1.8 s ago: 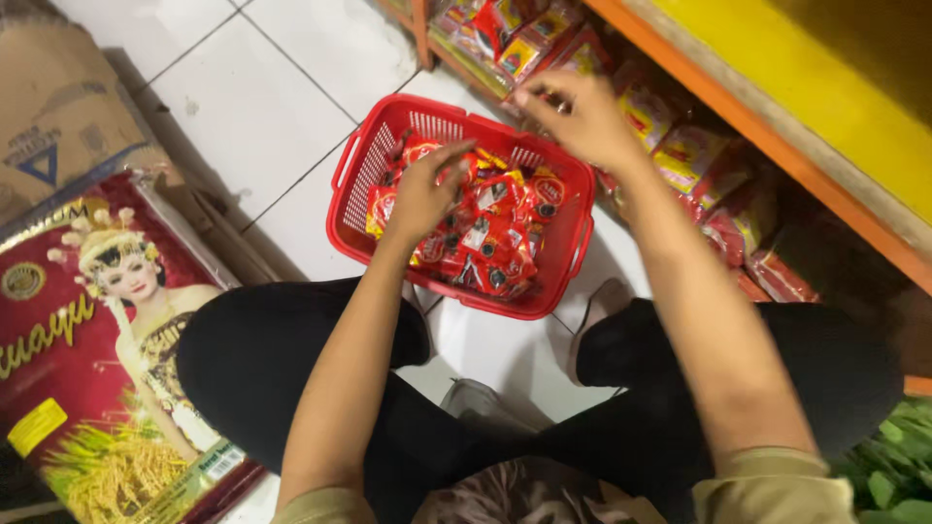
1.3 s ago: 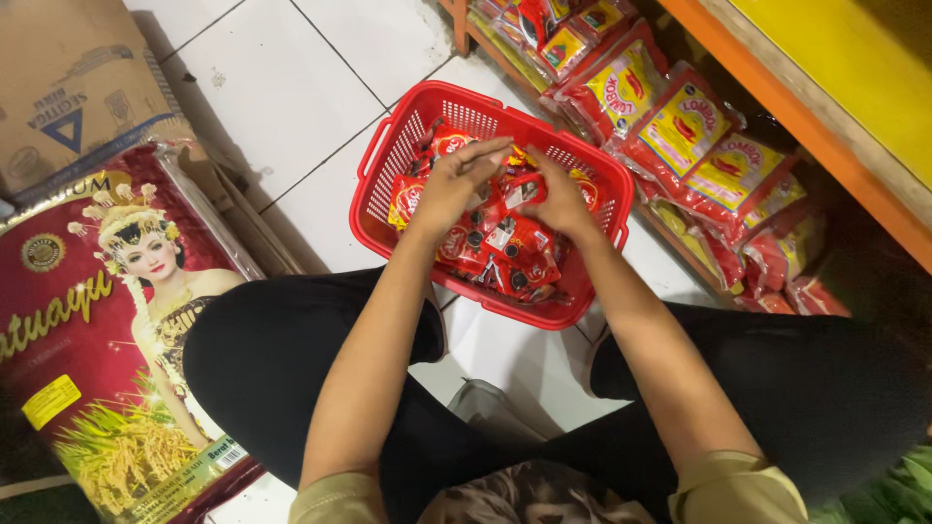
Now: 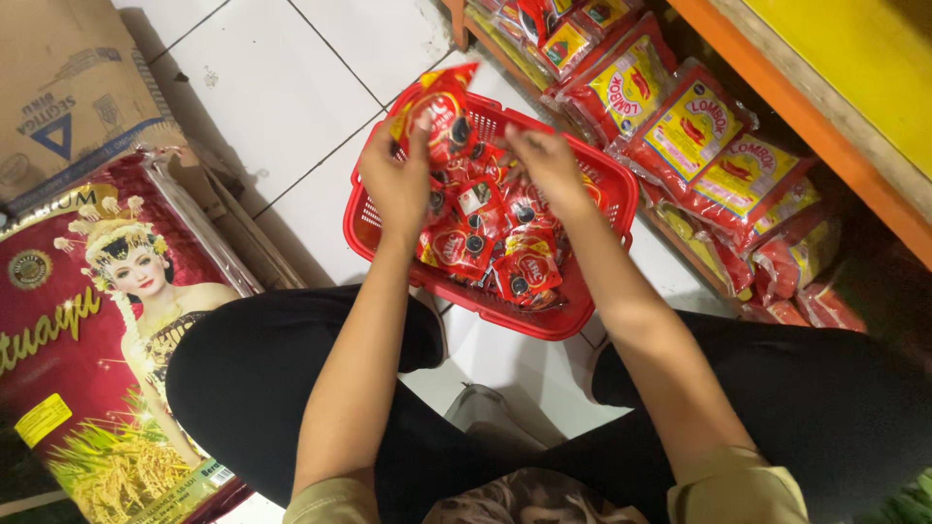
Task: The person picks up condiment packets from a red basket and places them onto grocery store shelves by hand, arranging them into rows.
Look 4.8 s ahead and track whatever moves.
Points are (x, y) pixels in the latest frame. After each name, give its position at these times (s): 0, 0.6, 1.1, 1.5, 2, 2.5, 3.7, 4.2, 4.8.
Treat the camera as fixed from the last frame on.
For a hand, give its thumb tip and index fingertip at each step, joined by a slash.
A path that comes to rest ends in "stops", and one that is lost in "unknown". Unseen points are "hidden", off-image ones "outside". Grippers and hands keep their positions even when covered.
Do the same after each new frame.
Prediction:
small red ABC soy sauce pouch: (481, 208) (467, 214) (767, 408) hidden hidden hidden hidden outside outside
small red ABC soy sauce pouch: hidden hidden hidden hidden hidden hidden hidden (845, 11) (879, 54)
small red ABC soy sauce pouch: (437, 116) (421, 119) (510, 128) (739, 102) (769, 110) (726, 72) outside (769, 61) (808, 78)
left hand: (423, 120)/(416, 114) (404, 120)/(412, 126) (499, 128)/(495, 114) (758, 81)/(768, 47) (815, 88)/(805, 71) (777, 30)/(762, 31) (912, 117)/(929, 89) (791, 37)/(778, 22) (829, 61)/(807, 39)
right hand: (512, 137)/(504, 153) (475, 208)/(482, 200) (618, 175)/(609, 171) outside/(906, 85) outside (889, 58)/outside outside (931, 39)/outside outside

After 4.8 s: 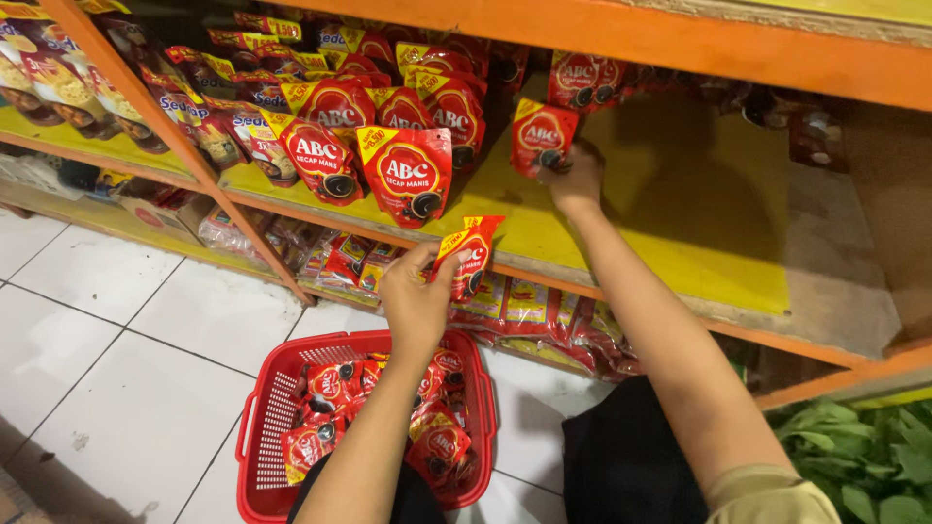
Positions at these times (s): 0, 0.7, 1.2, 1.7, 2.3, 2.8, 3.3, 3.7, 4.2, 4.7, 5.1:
small red ABC soy sauce pouch: (542, 140) (536, 118) (529, 125) (529, 125) (529, 125) (529, 125) (529, 125) (529, 125) hidden hidden hidden
small red ABC soy sauce pouch: (482, 240) (492, 247) (471, 256) (475, 247) (447, 283) (449, 286) (522, 174) (524, 144) (524, 128) (523, 136) (523, 136)
small red ABC soy sauce pouch: (462, 262) (473, 267) (457, 274) (412, 266) (418, 282) (423, 273) (421, 267) (433, 264) (440, 269) (420, 266) (430, 269)
left hand: (462, 253)/(449, 247) (473, 256)/(461, 251) (450, 257)/(443, 244) (400, 251)/(402, 239) (423, 260)/(427, 245) (422, 256)/(421, 243) (406, 251)/(402, 237) (422, 252)/(416, 241) (429, 253)/(427, 243) (407, 248)/(406, 238) (399, 247)/(412, 235)
right hand: (535, 169)/(545, 152) (540, 153)/(547, 127) (565, 160)/(565, 150) (501, 218)/(487, 215) (472, 244)/(467, 222) (476, 252)/(481, 250) (548, 165)/(549, 171) (523, 167)/(533, 147) (529, 152)/(540, 137) (545, 150)/(564, 131) (462, 270)/(455, 263)

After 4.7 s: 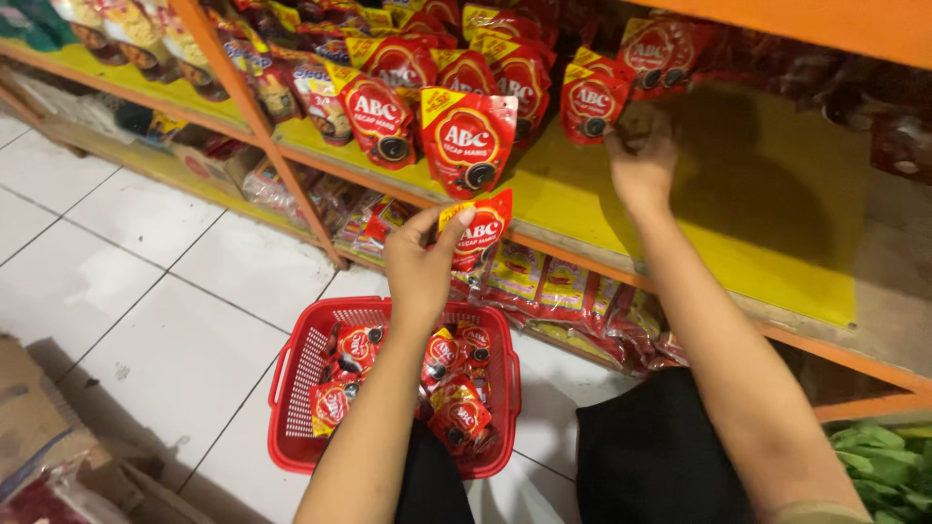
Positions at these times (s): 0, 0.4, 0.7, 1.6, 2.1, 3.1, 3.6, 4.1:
small red ABC soy sauce pouch: (476, 233) (486, 237) (519, 200) (500, 211) (495, 198) (499, 243) (505, 257) (542, 197)
left hand: (466, 213)/(464, 204) (460, 210)/(471, 200) (489, 229)/(487, 216) (480, 238)/(475, 200) (471, 236)/(471, 209) (491, 248)/(482, 222) (492, 242)/(489, 232) (476, 208)/(489, 201)
right hand: (609, 130)/(631, 111) (518, 242)/(510, 234) (545, 203)/(542, 198) (535, 235)/(525, 204) (517, 241)/(508, 193) (513, 222)/(515, 211) (521, 240)/(521, 237) (573, 185)/(559, 195)

